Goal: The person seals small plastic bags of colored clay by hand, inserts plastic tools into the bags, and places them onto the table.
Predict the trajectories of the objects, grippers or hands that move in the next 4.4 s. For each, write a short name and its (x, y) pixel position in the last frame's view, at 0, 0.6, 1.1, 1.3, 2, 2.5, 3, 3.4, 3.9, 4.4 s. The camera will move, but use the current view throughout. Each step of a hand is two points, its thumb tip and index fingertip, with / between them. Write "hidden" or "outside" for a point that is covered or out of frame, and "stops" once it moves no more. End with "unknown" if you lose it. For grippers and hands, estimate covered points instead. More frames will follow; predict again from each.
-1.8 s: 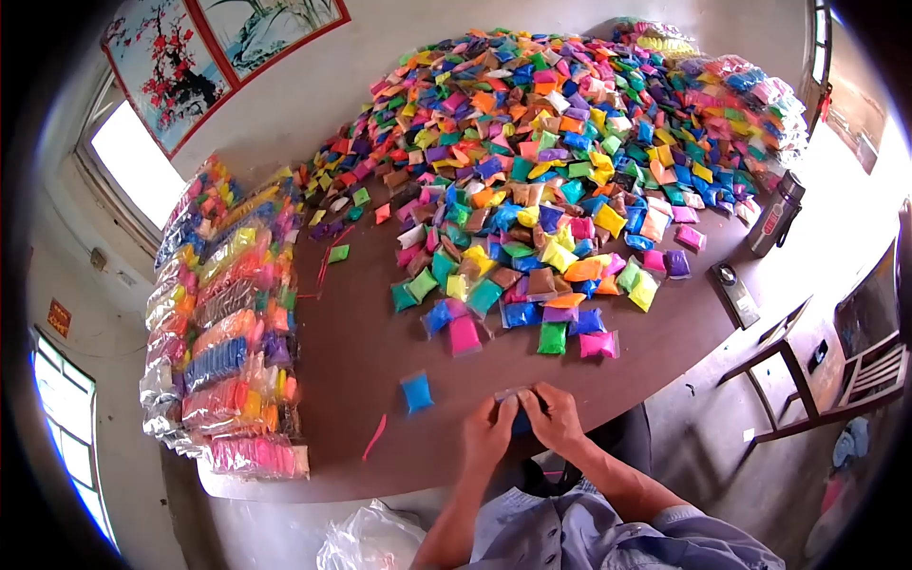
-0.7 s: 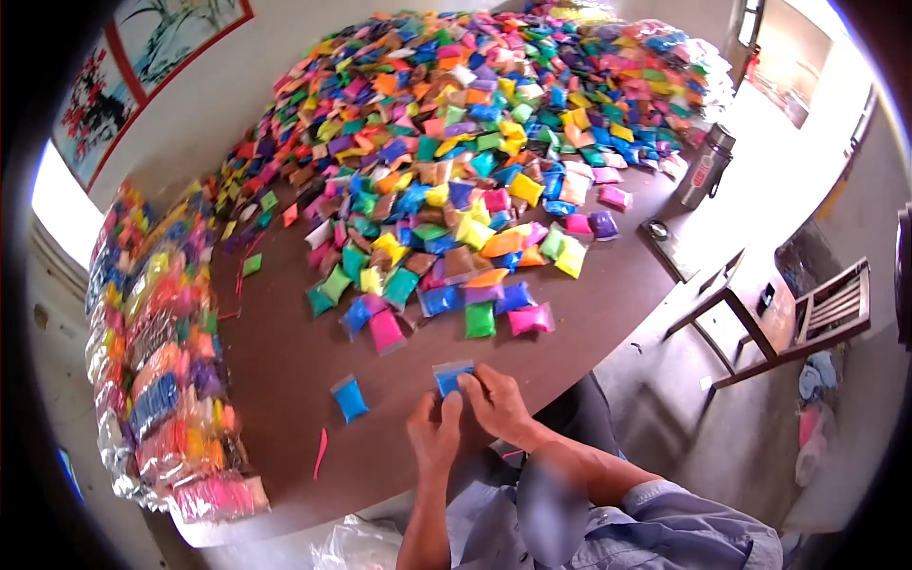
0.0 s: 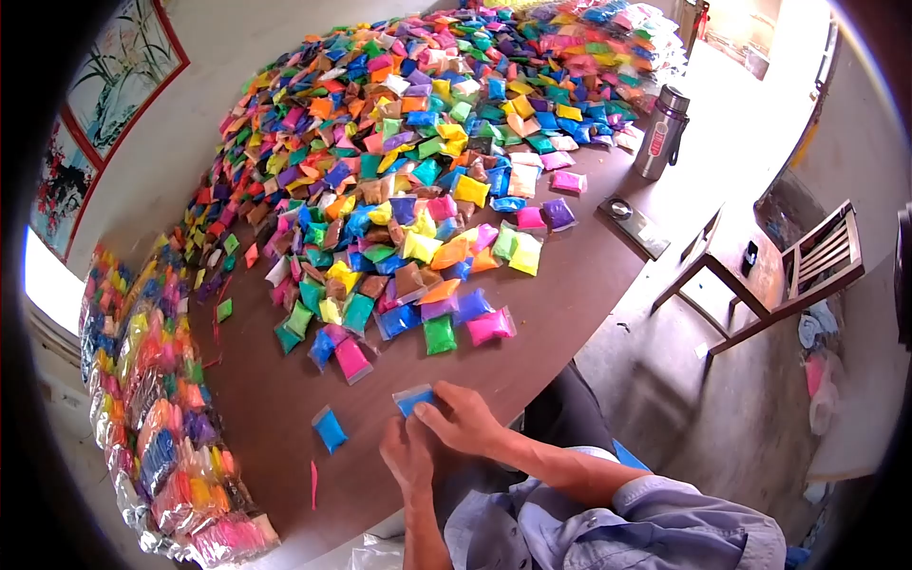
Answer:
blue clay bag: (415, 402) (411, 412) (411, 414) (410, 410) (399, 408) (402, 401) (415, 396) (418, 407) (421, 419) (429, 420)

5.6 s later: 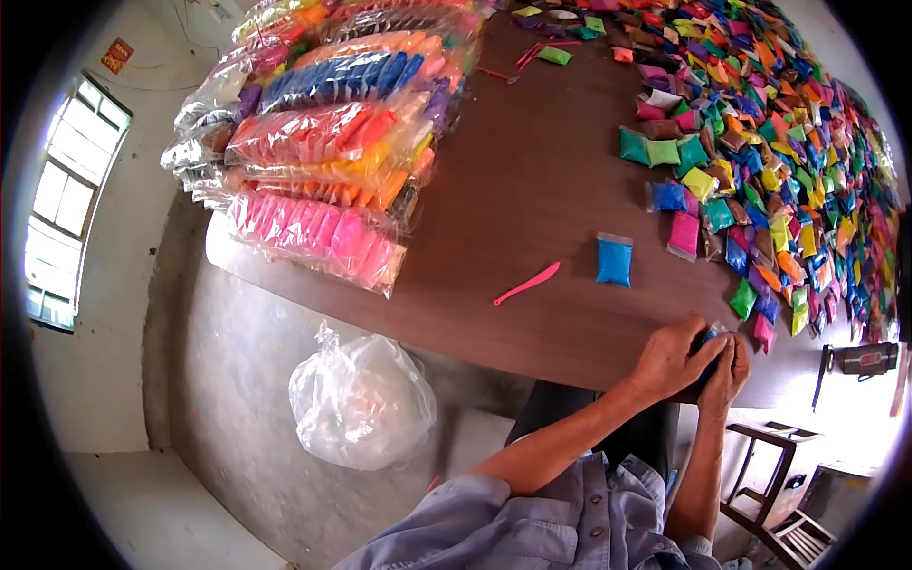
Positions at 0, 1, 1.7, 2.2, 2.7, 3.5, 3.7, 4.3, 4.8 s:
blue clay bag: (710, 345) (719, 333) (718, 333) (718, 337) (719, 340) (717, 343) (709, 345) (704, 330) (706, 322)
left hand: (715, 337)/(704, 334) (719, 348)/(712, 332) (717, 348)/(713, 330) (716, 336)/(708, 338) (709, 327)/(703, 336) (701, 309)/(699, 324) (710, 328)/(704, 332) stops

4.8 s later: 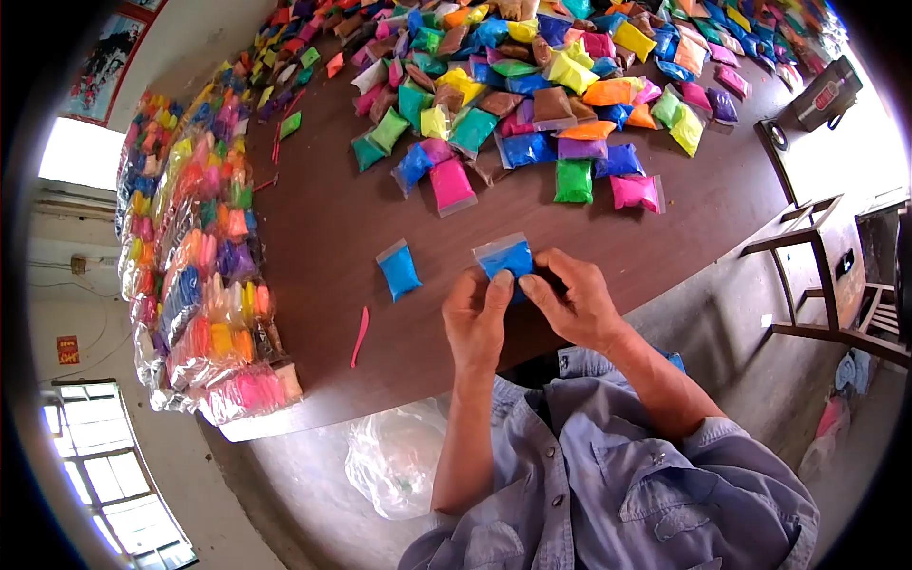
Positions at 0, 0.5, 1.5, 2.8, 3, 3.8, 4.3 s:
blue clay bag: (506, 264) (506, 253) (522, 272) (390, 283) (378, 274) (394, 271) (395, 266)
left hand: (504, 277)/(506, 268) (508, 277)/(505, 261) (515, 278)/(516, 269) (356, 269)/(372, 275) (349, 256)/(362, 262) (369, 258)/(370, 259) (395, 288)/(377, 277)

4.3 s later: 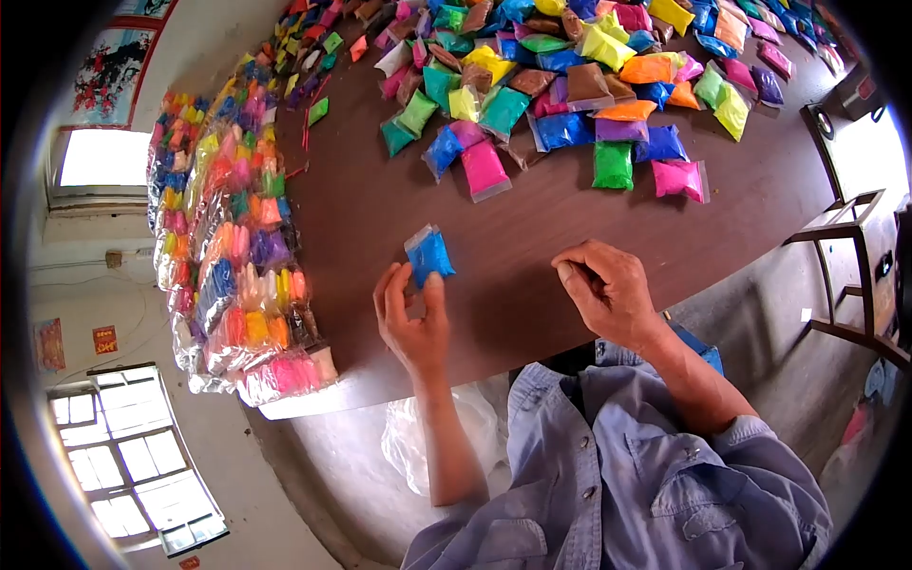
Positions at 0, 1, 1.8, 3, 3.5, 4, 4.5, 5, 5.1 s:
blue clay bag: (426, 255) (424, 259) (383, 280) (404, 267) (405, 267) (402, 267) (406, 269) (427, 261) (483, 246)
left hand: (426, 278)/(408, 266) (447, 280)/(412, 261) (389, 301)/(367, 294) (396, 283)/(395, 286) (396, 283)/(395, 284) (393, 283)/(391, 284) (402, 285)/(398, 288) (406, 287)/(404, 288) (464, 273)/(458, 275)
right hand: (567, 268)/(561, 263) (562, 269)/(557, 267) (560, 264)/(555, 264) (560, 266)/(551, 265) (560, 267)/(552, 266) (457, 284)/(436, 260) (464, 272)/(444, 260) (480, 272)/(472, 253) (517, 245)/(501, 246)

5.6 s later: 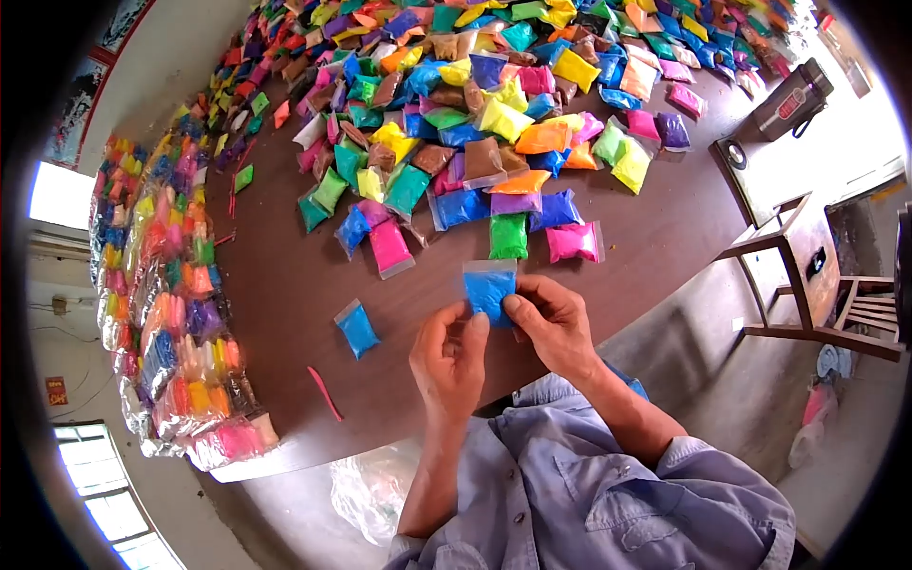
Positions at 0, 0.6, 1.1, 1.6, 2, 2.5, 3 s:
blue clay bag: (490, 292) (403, 312) (396, 323) (400, 324) (471, 311) (589, 203) hidden
left hand: (476, 317)/(468, 311) (399, 327)/(403, 325) (412, 340)/(379, 331) (409, 346)/(386, 337) (474, 349)/(471, 331) (498, 305)/(483, 284) (459, 283)/(449, 274)
right hand: (508, 301)/(501, 289) (483, 336)/(476, 316) (485, 334)/(476, 321) (485, 336)/(477, 324) (503, 305)/(493, 297) (610, 215)/(612, 187) (481, 100)/(478, 89)

